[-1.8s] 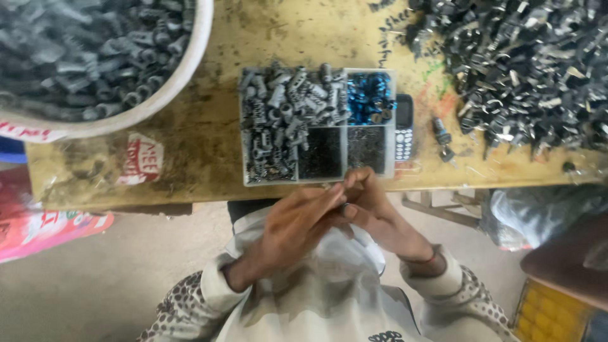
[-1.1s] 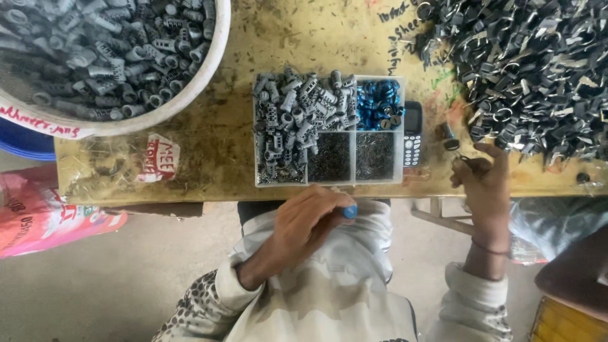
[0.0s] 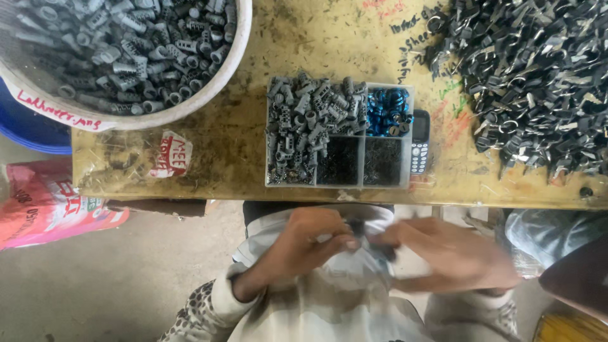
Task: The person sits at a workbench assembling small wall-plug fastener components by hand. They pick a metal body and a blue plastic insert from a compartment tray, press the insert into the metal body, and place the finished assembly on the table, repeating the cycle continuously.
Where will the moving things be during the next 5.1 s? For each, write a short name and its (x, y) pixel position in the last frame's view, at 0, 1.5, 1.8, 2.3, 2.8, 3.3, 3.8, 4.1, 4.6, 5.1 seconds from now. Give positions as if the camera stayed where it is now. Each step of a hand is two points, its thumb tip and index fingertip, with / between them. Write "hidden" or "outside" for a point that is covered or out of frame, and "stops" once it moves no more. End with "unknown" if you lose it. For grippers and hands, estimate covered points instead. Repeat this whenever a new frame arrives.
left hand: (350, 240)/(354, 237) (283, 189)/(289, 186) (275, 186)/(289, 175) (279, 186)/(296, 171) (274, 174)/(281, 169) (283, 170)/(281, 156) (308, 163)/(311, 154) (324, 163)/(330, 148) (325, 160)/(326, 146) (320, 150)/(320, 143)
right hand: (385, 289)/(368, 242) (349, 176)/(352, 166) (351, 178)/(356, 165) (349, 174)/(351, 164) (341, 166)/(343, 158) (339, 150)/(340, 144) (335, 160)/(331, 162) (341, 163)/(333, 165) (343, 159)/(346, 149) (369, 147)/(371, 139)

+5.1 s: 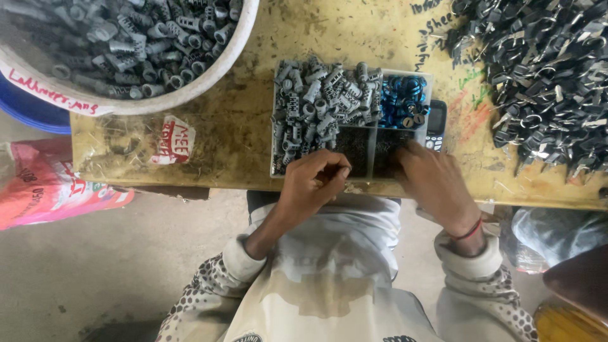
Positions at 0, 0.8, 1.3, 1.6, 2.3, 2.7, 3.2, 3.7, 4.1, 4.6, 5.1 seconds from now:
grey lock cylinder: hidden (366, 196) (368, 192) (364, 192) (334, 205) (343, 196) (348, 204) (348, 195) (348, 199) (351, 196) (351, 195)
left hand: (345, 173)/(346, 165) (360, 191)/(367, 185) (360, 192)/(365, 185) (357, 196)/(362, 186) (337, 214)/(339, 212) (331, 203)/(336, 201) (342, 212)/(339, 209) (341, 199)/(340, 200) (341, 203)/(336, 203) (353, 207)/(354, 193) (351, 206)/(357, 199)
right hand: (398, 170)/(400, 161) (374, 199)/(375, 195) (374, 201)/(377, 194) (368, 203)/(371, 194) (344, 174)/(346, 161) (353, 209)/(352, 186) (354, 209)/(354, 194) (362, 203)/(357, 191) (360, 201)/(357, 190) (353, 217)/(356, 191) (405, 92)/(410, 82)

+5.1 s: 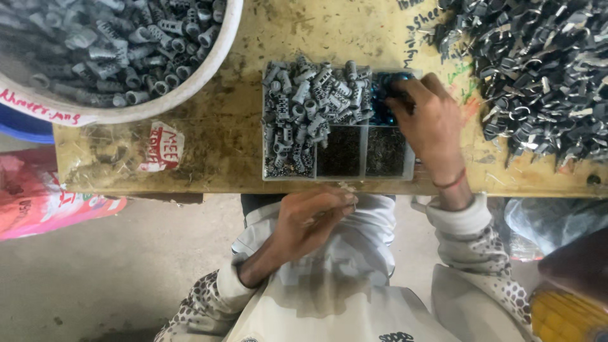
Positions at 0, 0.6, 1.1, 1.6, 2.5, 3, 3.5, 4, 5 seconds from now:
grey lock cylinder: (348, 199) (350, 187) (355, 189) (369, 192) (357, 181) (374, 192) (379, 205) (462, 132) (462, 132)
blue metal cap: hidden (379, 160) (371, 187) (367, 185) (361, 181) (374, 191) (381, 205) hidden hidden
black-headed keys on ring: hidden hidden hidden hidden hidden hidden (391, 208) (419, 190) (469, 157)
left hand: (348, 209)/(353, 202) (345, 200)/(351, 193) (346, 205)/(351, 194) (354, 207)/(365, 184) (356, 187)/(359, 170) (367, 199)/(371, 180) (379, 213)/(386, 188) (288, 179)/(299, 160) (317, 187)/(312, 180)
right hand: (395, 96)/(400, 86) (391, 166)/(380, 147) (381, 190)/(371, 176) (372, 199)/(371, 182) outside (395, 198)/(389, 169) (400, 214)/(393, 176) (400, 152)/(398, 144) (355, 167)/(355, 156)

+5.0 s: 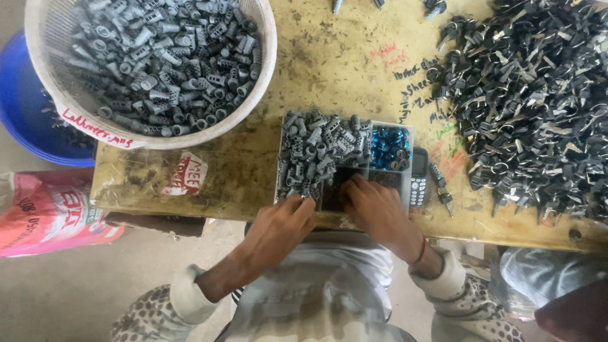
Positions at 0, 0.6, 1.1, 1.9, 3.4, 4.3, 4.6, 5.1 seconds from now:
left hand: (310, 219)/(306, 211) (343, 210)/(346, 203) (352, 213)/(357, 202) (342, 207)/(347, 197) (341, 218)/(345, 212) (355, 222)/(357, 217) (353, 219)/(356, 214) (350, 222)/(354, 219)
right hand: (346, 203)/(346, 193) (364, 200)/(356, 200) (363, 207)/(354, 212) (351, 209)/(349, 198) (378, 204)/(377, 198) (399, 197)/(399, 189) (381, 214)/(380, 205) (362, 230)/(364, 224)

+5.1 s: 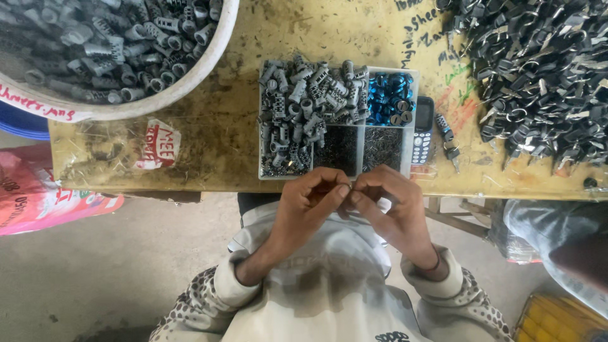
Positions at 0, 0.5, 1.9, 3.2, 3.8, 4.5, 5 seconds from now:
blue metal cap: hidden hidden hidden hidden (394, 127) (411, 114) (370, 182)
left hand: (342, 189)/(347, 185) (343, 198)/(345, 192) (331, 197)/(333, 198) (334, 200)/(333, 190) (337, 209)/(341, 201) (343, 208)/(349, 201) (338, 200)/(348, 193)
right hand: (356, 196)/(358, 189) (356, 198)/(363, 192) (345, 203)/(342, 172) (353, 201)/(348, 187) (397, 126)/(401, 118) (419, 114)/(423, 99) (373, 195)/(369, 175)

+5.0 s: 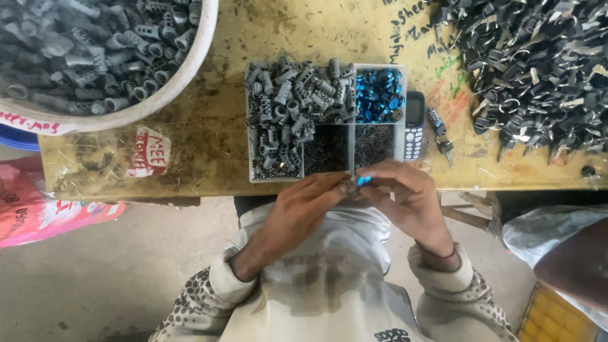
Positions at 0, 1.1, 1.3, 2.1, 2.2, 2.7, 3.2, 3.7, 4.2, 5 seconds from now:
grey lock cylinder: (436, 122) (436, 122) (450, 139) (349, 190) (348, 193) hidden hidden hidden hidden hidden
black-headed keys on ring: (446, 146) (446, 149) (463, 158) (353, 207) (354, 210) hidden hidden hidden hidden hidden
grey lock cylinder: (348, 188) (337, 204) (342, 204) (337, 204) (339, 212) hidden hidden hidden hidden hidden
blue metal cap: (363, 181) (342, 202) (347, 204) hidden hidden hidden hidden hidden hidden hidden
left hand: (332, 200)/(341, 193) (335, 207)/(339, 194) (344, 205)/(347, 193) (343, 218)/(337, 205) (344, 222)/(341, 213) (315, 209)/(317, 202) (270, 188)/(285, 170) (273, 180)/(281, 176) (285, 189)/(284, 183) (329, 188)/(331, 181)
right hand: (367, 194)/(362, 174) (436, 156)/(449, 142) (447, 155)/(459, 146) (339, 233)/(349, 184) (343, 237)/(356, 192) (397, 192)/(383, 171) (344, 175)/(341, 157) (344, 167)/(344, 158) (338, 172)/(340, 162) (345, 193)/(343, 190)

